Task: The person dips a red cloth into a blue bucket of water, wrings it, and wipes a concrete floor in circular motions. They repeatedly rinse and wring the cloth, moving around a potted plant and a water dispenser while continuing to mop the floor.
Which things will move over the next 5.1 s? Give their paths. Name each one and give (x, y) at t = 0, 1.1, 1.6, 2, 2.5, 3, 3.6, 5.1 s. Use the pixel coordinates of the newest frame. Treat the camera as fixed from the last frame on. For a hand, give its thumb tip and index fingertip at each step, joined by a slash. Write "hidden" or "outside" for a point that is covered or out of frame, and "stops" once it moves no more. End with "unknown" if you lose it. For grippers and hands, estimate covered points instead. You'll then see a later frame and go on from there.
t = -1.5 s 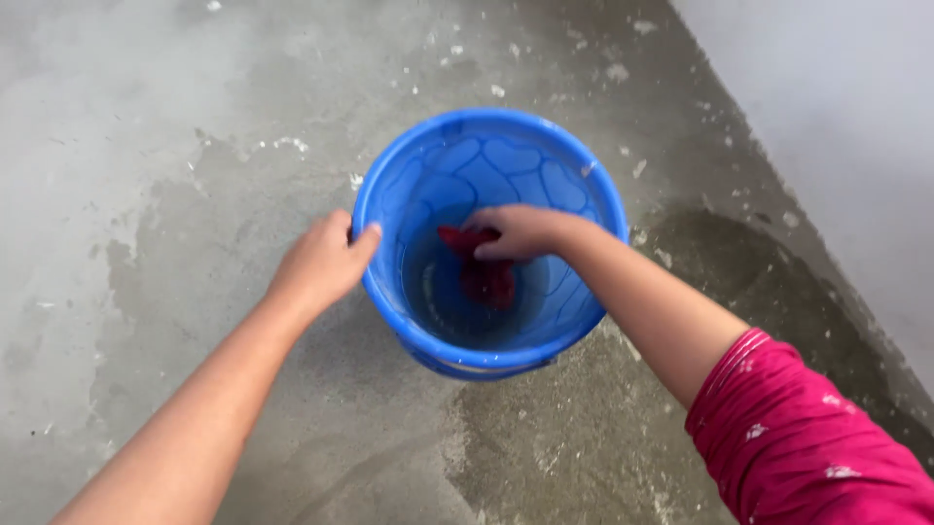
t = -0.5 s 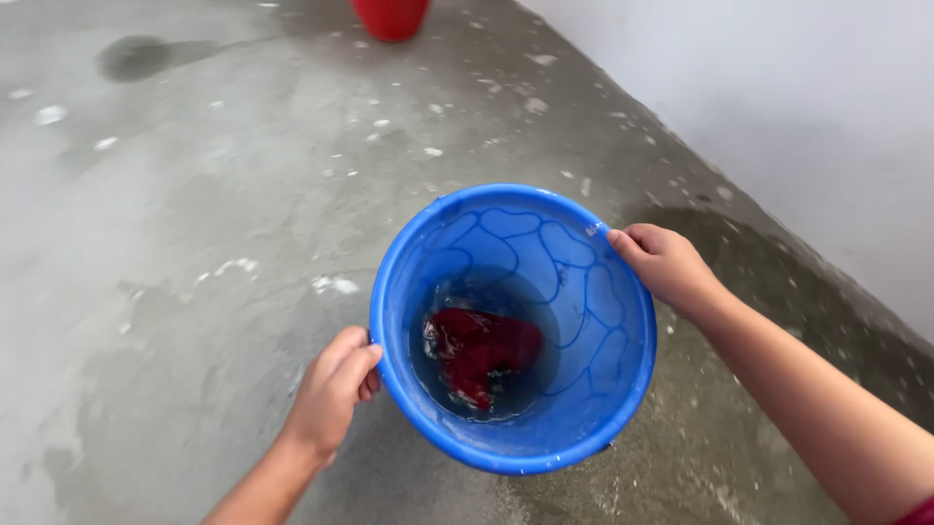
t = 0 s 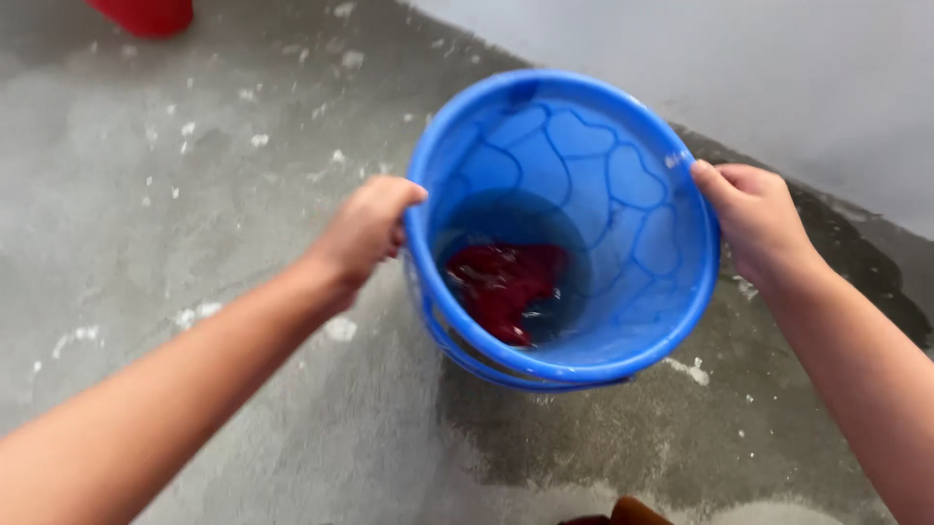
blue plastic bucket: (560, 233) (688, 283) stops
red cloth: (504, 286) (580, 332) (588, 313) (627, 329) (645, 267) (666, 237) (687, 233) (501, 87)
left hand: (413, 189)/(417, 210) (561, 273)/(567, 230) (560, 328)/(615, 284) (558, 321)/(617, 281) (551, 322)/(608, 280) (550, 324)/(601, 276) (548, 325)/(595, 277) (295, 240)/(288, 209)
right hand: (697, 166)/(680, 185) (614, 353)/(581, 307) (599, 338)/(578, 301) (600, 330)/(581, 283) (659, 272)/(640, 258) (674, 233)/(680, 217) (694, 213)/(697, 199) (565, 80)/(543, 72)

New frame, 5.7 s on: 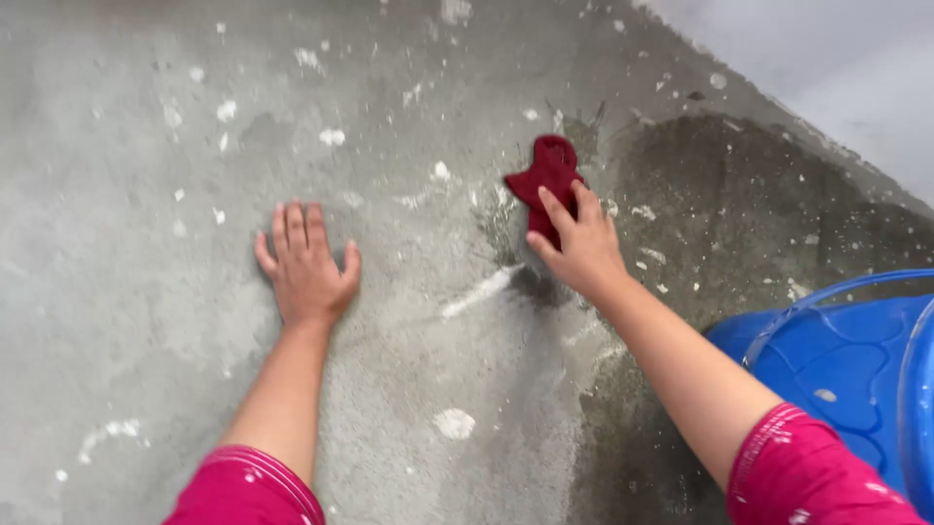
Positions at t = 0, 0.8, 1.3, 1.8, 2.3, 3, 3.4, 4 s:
red cloth: (547, 187) (623, 145) (418, 168) (654, 192) (618, 90) (539, 128) (574, 203) (662, 305)
left hand: (345, 243)/(307, 202) (376, 259)/(346, 213) (382, 259)/(354, 213) (386, 264)/(357, 220) (397, 266)/(366, 222) (398, 271)/(365, 231) (393, 270)/(358, 229) (384, 278)/(358, 230)
right hand: (532, 236)/(545, 187) (606, 166)/(626, 145) (410, 206)/(397, 169) (620, 207)/(663, 180) (591, 87)/(608, 72) (541, 166)/(535, 135) (551, 236)/(553, 208) (642, 317)/(657, 293)

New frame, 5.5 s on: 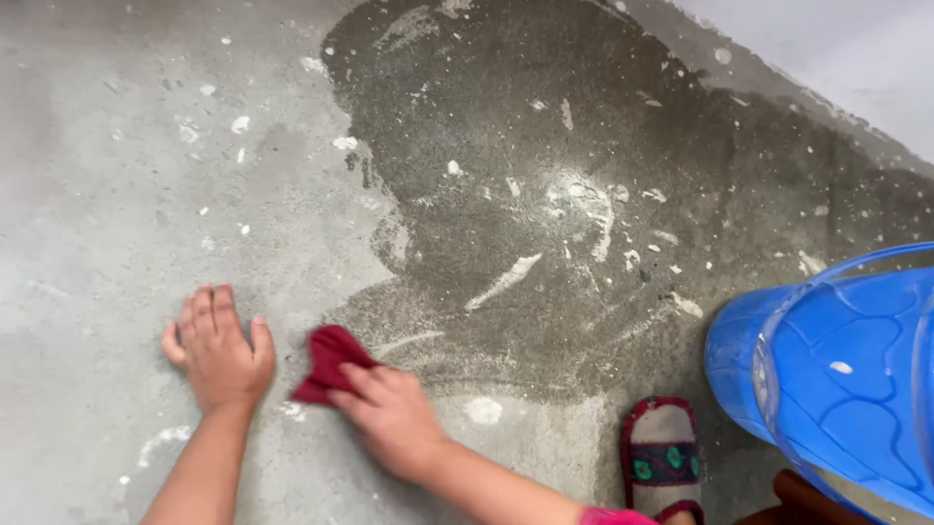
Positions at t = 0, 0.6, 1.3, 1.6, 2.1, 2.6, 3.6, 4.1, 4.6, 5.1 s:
red cloth: (333, 367) (474, 239) (387, 148) (284, 310) (294, 170) (335, 77) (298, 212) (289, 202) (255, 207) (166, 199)
left hand: (257, 321)/(221, 288) (258, 332)/(222, 300) (264, 339)/(220, 309) (260, 341)/(215, 313) (269, 339)/(226, 315) (257, 353)/(220, 328) (247, 353)/(206, 333) stops
right hand: (361, 416)/(338, 394) (469, 268)/(455, 236) (410, 193)/(378, 171) (321, 339)/(293, 341) (343, 213)/(295, 197) (347, 58)/(323, 44) (296, 176)/(294, 133) (336, 195)/(316, 164) (278, 225)/(238, 204) (182, 209)/(142, 190)

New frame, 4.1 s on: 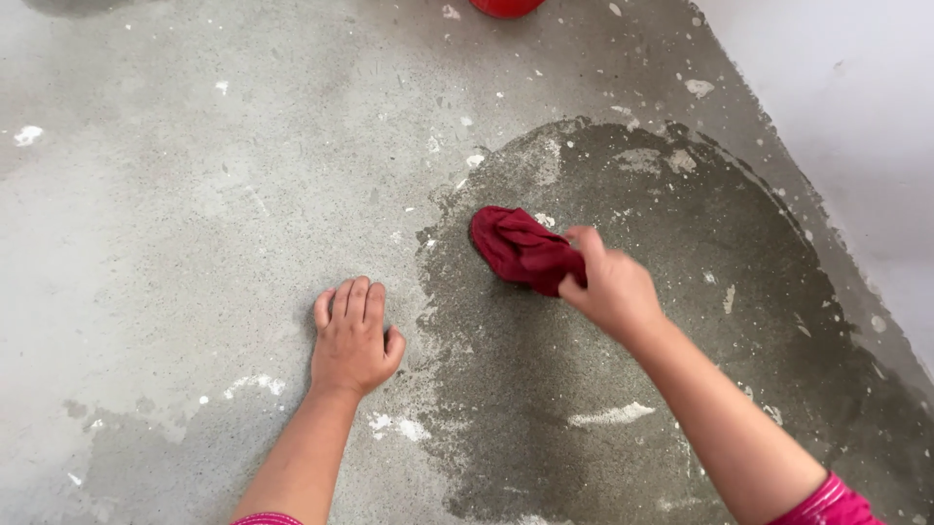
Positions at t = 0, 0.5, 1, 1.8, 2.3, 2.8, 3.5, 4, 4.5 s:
red cloth: (525, 251) (493, 229) (447, 174) (433, 368) (533, 296) (562, 409) (291, 396) (174, 471) outside
left hand: (390, 330)/(375, 288) (394, 329)/(378, 287) (392, 331)/(382, 287) (384, 330)/(379, 283) (381, 333)/(378, 286) (207, 508)/(183, 480) outside outside outside
right hand: (570, 281)/(568, 243) (495, 255)/(485, 218) (449, 191)/(437, 154) (425, 395)/(412, 363) (528, 318)/(541, 290) (560, 436)/(566, 404) (311, 414)/(291, 395) (175, 491)/(141, 471) outside

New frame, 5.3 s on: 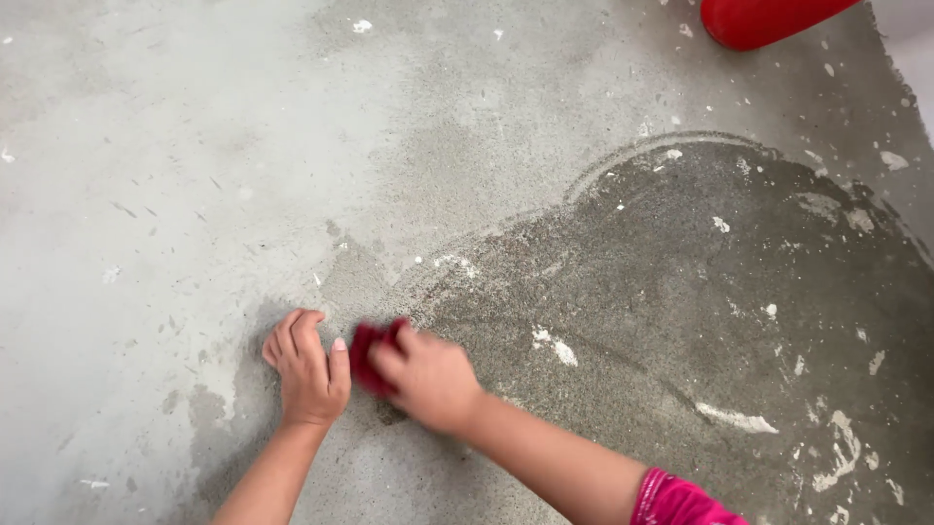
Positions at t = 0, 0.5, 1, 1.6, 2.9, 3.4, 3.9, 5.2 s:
red cloth: (378, 357) (618, 249) (537, 280) (459, 319) (387, 324) (685, 378) outside outside
left hand: (341, 342)/(324, 312) (345, 345)/(322, 313) (346, 343)/(322, 313) (343, 346)/(319, 316) (341, 357)/(321, 327) (346, 364)/(327, 339) (574, 409)/(566, 392) (603, 418)/(608, 400)
right hand: (391, 383)/(383, 358) (613, 245)/(642, 234) (544, 326)/(529, 275) (497, 328)/(461, 317) (403, 351)/(390, 324) (656, 388)/(675, 361) outside outside

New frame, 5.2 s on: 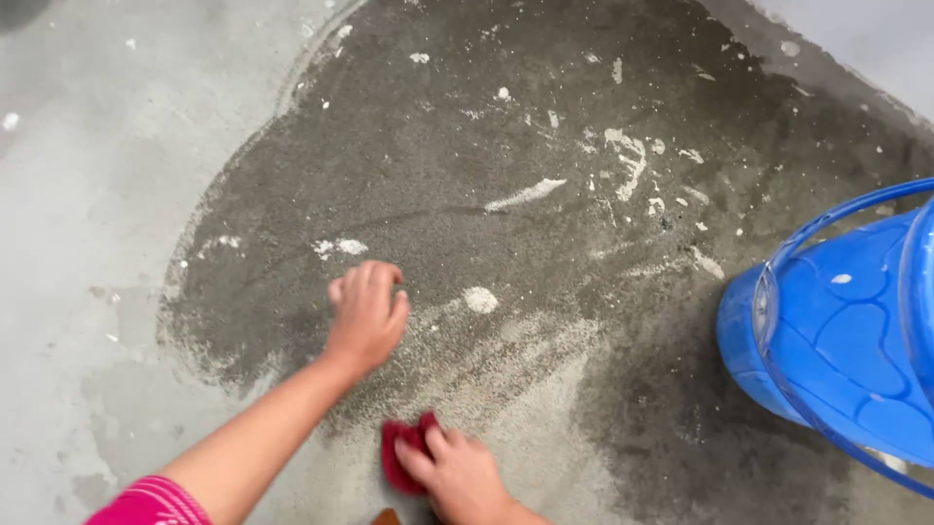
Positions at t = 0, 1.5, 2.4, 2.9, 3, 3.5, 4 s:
red cloth: (409, 452) (511, 337) (599, 420) (582, 261) (580, 258) (549, 377) (529, 256)
right hand: (427, 471)/(400, 442) (467, 359)/(471, 314) (573, 447)/(553, 401) (541, 267)/(557, 218) (535, 264)/(555, 218) (520, 395)/(507, 345) (495, 245)/(497, 229)

